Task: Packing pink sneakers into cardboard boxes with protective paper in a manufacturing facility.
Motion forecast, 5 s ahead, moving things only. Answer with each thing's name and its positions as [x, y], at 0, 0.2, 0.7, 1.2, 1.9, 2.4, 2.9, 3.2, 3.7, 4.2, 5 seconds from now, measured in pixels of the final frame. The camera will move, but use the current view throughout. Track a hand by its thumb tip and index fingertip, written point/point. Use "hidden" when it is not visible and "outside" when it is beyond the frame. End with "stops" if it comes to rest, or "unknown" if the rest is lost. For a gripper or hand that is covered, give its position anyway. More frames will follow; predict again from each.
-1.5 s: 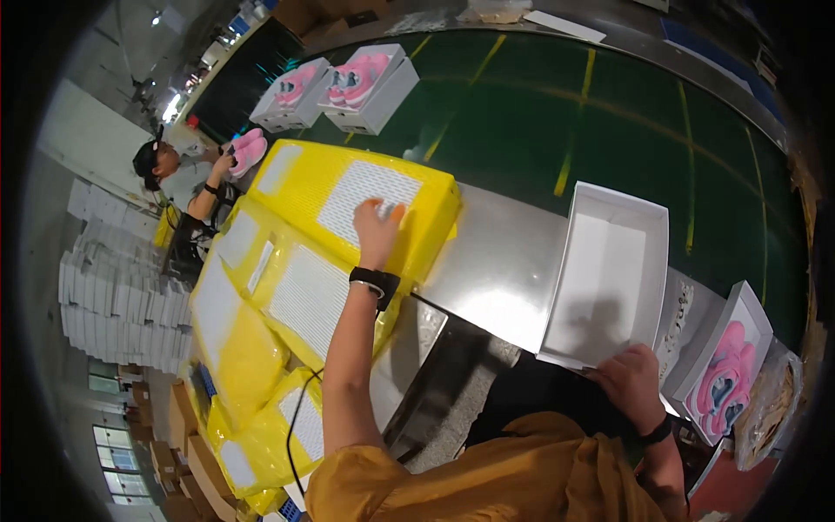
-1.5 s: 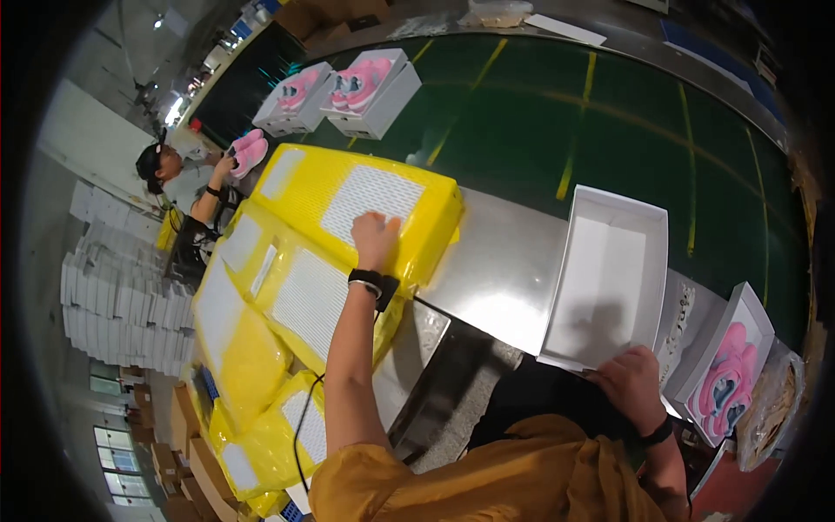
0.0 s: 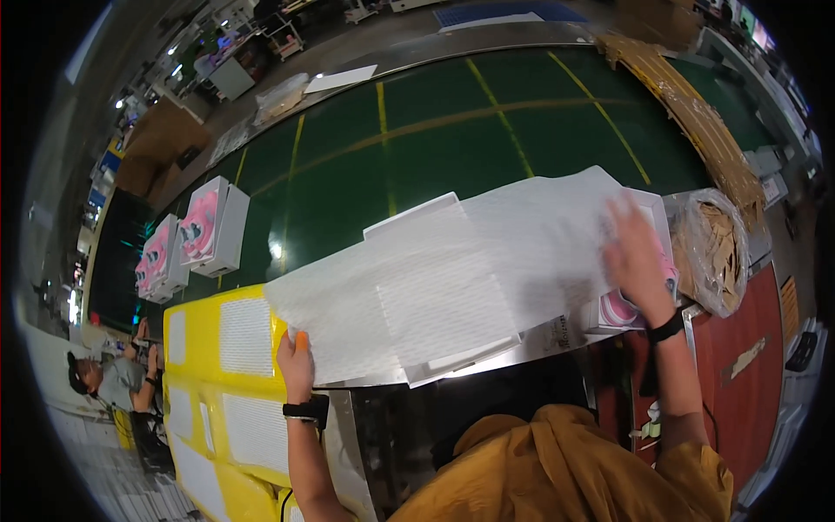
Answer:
pink sneaker: [663, 268] [663, 268] [660, 274] [676, 224] [399, 321] [384, 302] stops
pink sneaker: [616, 303] [616, 303] [616, 303] [616, 303] [616, 303] [616, 303] [616, 303] [614, 276] [468, 268] [445, 281] [426, 285]
white tissue paper sheet: [450, 281] [445, 275] [453, 281] [435, 292] [332, 328] [390, 299] [468, 295] [455, 291] [418, 305] [473, 296] [455, 298]
left hand: [306, 330]/[302, 323] [307, 328]/[302, 318] [304, 333]/[293, 320] [303, 339]/[288, 327] [277, 345]/[288, 318] [348, 319]/[315, 293] [483, 322]/[462, 281] [463, 340]/[450, 310] [469, 322]/[477, 306] [440, 267]/[421, 279] [367, 305]/[363, 280]
right hand: [631, 245]/[630, 195] [556, 288]/[548, 252] [652, 285]/[653, 254] [682, 229]/[683, 186] [423, 312]/[415, 275] [485, 308]/[481, 259] [548, 352]/[550, 318] [614, 321]/[626, 300] [534, 333]/[534, 310] [525, 321]/[532, 303] [534, 291]/[530, 285]

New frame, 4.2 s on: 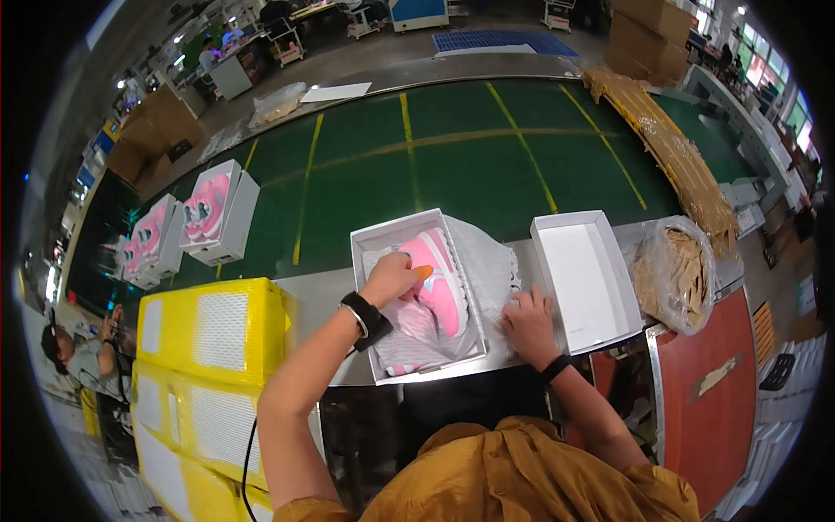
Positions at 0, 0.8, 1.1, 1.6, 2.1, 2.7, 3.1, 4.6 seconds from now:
white shoe box: [417, 298] [417, 298] [417, 298] [417, 298] [434, 285] [421, 304] [409, 316] [419, 315]
white GEOX box lid: [586, 281] [586, 281] [586, 281] [570, 268] [363, 293] [412, 288] [410, 301] [418, 302]
white tissue paper sheet: [457, 300] [445, 295] [408, 297] [410, 303] [428, 268] hidden hidden hidden
left hand: [431, 269]/[413, 279] [367, 294]/[364, 273] [428, 319]/[437, 268] [416, 314]/[411, 248] [338, 310]/[315, 269] [385, 306]/[367, 269] [389, 324]/[361, 279] [381, 306]/[378, 304]
right hand: [503, 325]/[510, 309] [515, 291]/[510, 287] [423, 397]/[398, 367] [573, 329]/[573, 310] [449, 344]/[444, 296] [448, 285]/[460, 261] [443, 291]/[459, 261] [450, 280]/[459, 251]

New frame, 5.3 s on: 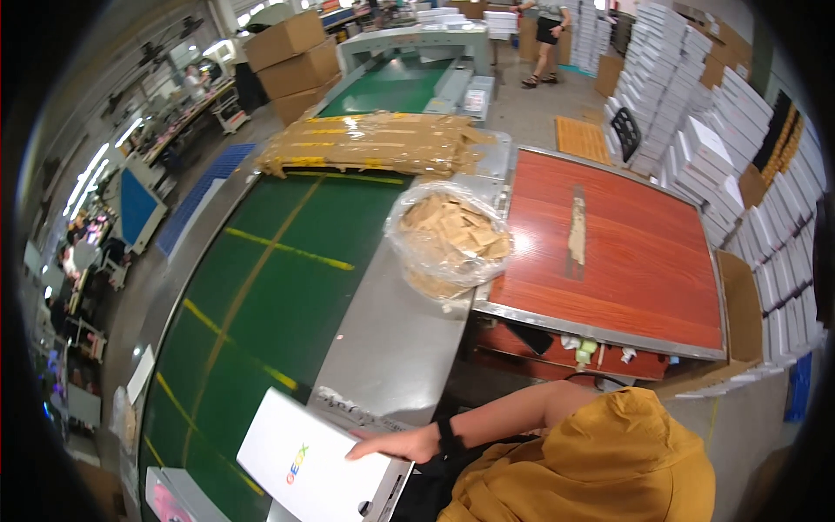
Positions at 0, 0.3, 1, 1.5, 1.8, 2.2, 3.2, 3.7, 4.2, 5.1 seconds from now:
white shoe box: [333, 463] [328, 322] [312, 221] [307, 159] stops
white GEOX box lid: [317, 462] [318, 278] [345, 157] [367, 90] stops
white shoe box: [196, 500] [196, 500] [196, 500] [220, 515] [275, 519] [265, 502] [305, 504] outside stops
white GEOX box lid: [167, 500] [167, 500] [167, 500] [186, 518] [237, 508] [343, 397] [379, 348] stops
pink sneaker: [170, 504] [170, 504] [170, 504] [181, 507] [241, 507] [347, 396] [385, 342] [385, 342] [385, 342] [378, 332]
pink sneaker: [157, 506] [157, 506] [157, 506] outside outside [326, 421] [371, 362] stops
white tissue paper sheet: hidden hidden outside outside outside outside outside outside outside [332, 483]
left hand: outside/[318, 514] [296, 519]/[309, 502] outside [235, 507]/[228, 511] [331, 506]/[325, 512] [380, 511]/[362, 493] outside outside outside outside
right hand: [353, 447]/[351, 447] [382, 260]/[351, 268] [372, 426]/[344, 417] [332, 454]/[309, 441] [300, 479]/[295, 470] [404, 380]/[385, 377] [390, 507]/[378, 506] outside [346, 420]/[340, 403] [397, 347]/[368, 326]

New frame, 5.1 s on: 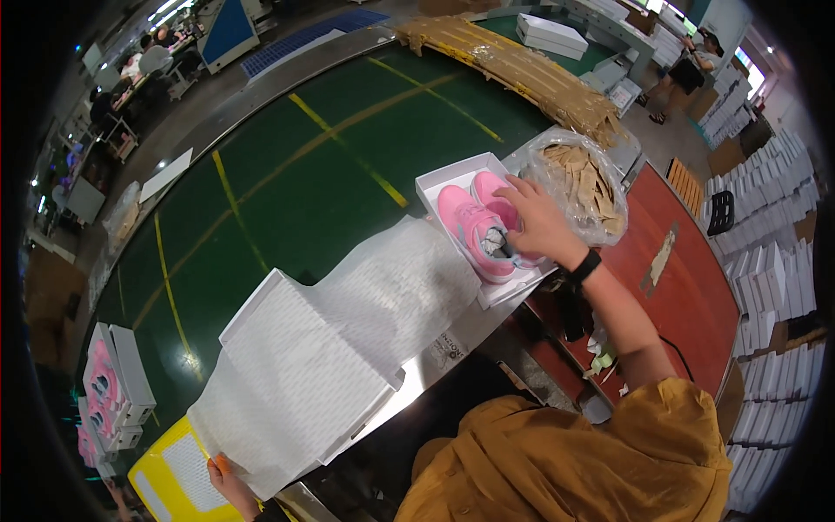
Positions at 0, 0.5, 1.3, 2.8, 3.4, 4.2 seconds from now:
pink sneaker: [506, 209] [478, 197] [296, 389] hidden [305, 424] [282, 414]
pink sneaker: [474, 234] [474, 234] [474, 234] [291, 361] [238, 361] [234, 444]
white tissue paper sheet: [333, 346] [316, 365] [302, 363] [345, 340] [345, 340] [317, 366]
left hand: [218, 455]/[223, 453] [218, 463]/[221, 462] [217, 420]/[223, 401] [288, 406]/[265, 373] [215, 356]/[220, 370] [212, 446]/[232, 446]
right hand: [509, 233]/[497, 200] [491, 211]/[481, 169] [300, 392]/[281, 357] [405, 380]/[389, 352] [358, 418]/[317, 364] [318, 429]/[283, 368]

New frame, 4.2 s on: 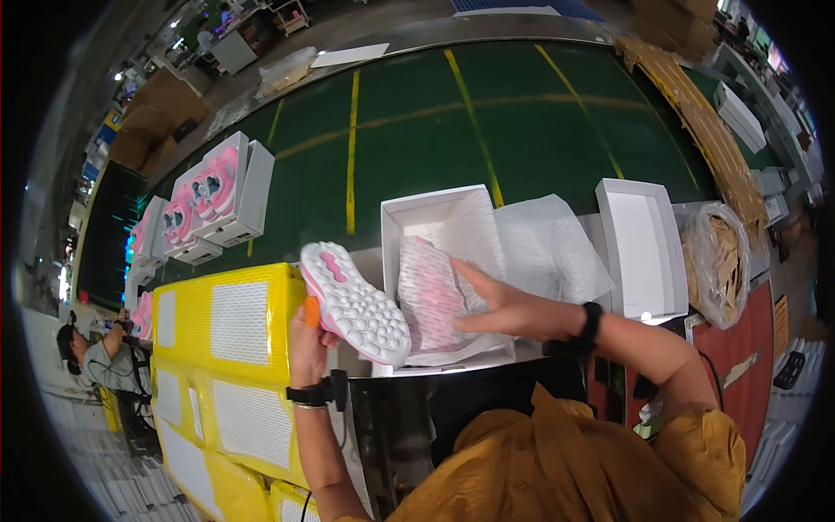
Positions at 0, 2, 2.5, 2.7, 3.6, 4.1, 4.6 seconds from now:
white shoe box: [446, 277] [446, 277] [446, 277] [446, 277] [421, 310] [428, 317] [692, 137]
white GEOX box lid: [642, 251] [642, 251] [624, 254] [594, 238] [418, 300] [421, 301] [715, 103]
pink sneaker: [352, 303] [457, 284] [457, 284] hidden hidden hidden hidden
white tissue paper sheet: [489, 274] [452, 282] [426, 294] [426, 294] hidden hidden hidden
left hand: [312, 295]/[331, 306] [438, 298]/[433, 250] [412, 290]/[396, 240] [486, 298]/[446, 219] [384, 352]/[365, 318] [352, 352]/[378, 338] [368, 332]/[394, 323]
right hand: [460, 327]/[451, 260] [501, 356]/[485, 348] [639, 298]/[634, 293] [668, 306]/[641, 281] [437, 314]/[450, 248] [477, 346]/[481, 315] [769, 182]/[755, 181]

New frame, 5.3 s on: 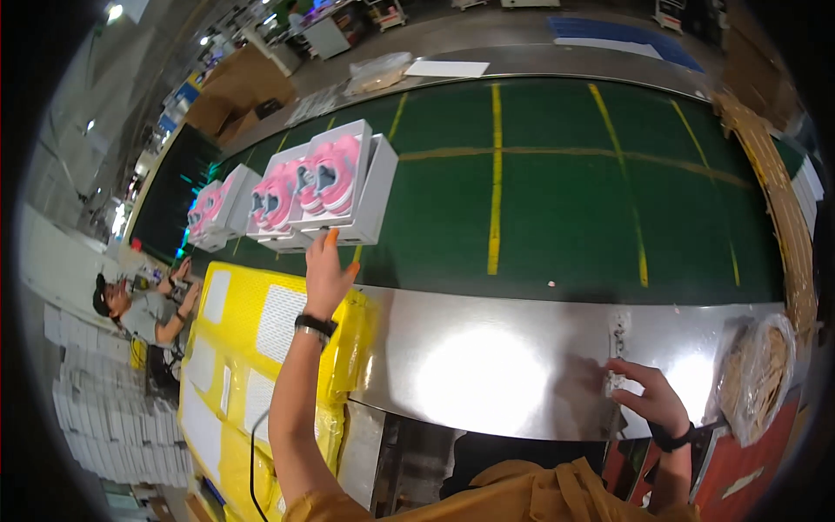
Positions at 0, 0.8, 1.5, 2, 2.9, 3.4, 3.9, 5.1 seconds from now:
white shoe box: [361, 198] [584, 271] [625, 361] [618, 355] [785, 393] [654, 298] [505, 342] [492, 322]
white GEOX box lid: [331, 176] [494, 276] [602, 351] [561, 388] [682, 380] stops
pink sneaker: [341, 175] [500, 282] [643, 401] [606, 461] [734, 438] [740, 447] stops
pink sneaker: [316, 179] [459, 290] [581, 345] [542, 387] [671, 369] stops
left hand: [355, 263]/[339, 230] [535, 367]/[524, 360] [581, 461]/[587, 453] [502, 470]/[526, 464] [630, 466]/[648, 457] [522, 425]/[528, 403] unknown
right hand: [612, 402]/[608, 368] [597, 346]/[586, 320] [634, 384]/[668, 346] [661, 398]/[684, 355] [754, 428]/[767, 390] [687, 403]/[704, 341] [562, 383]/[568, 324] [484, 433]/[496, 424]

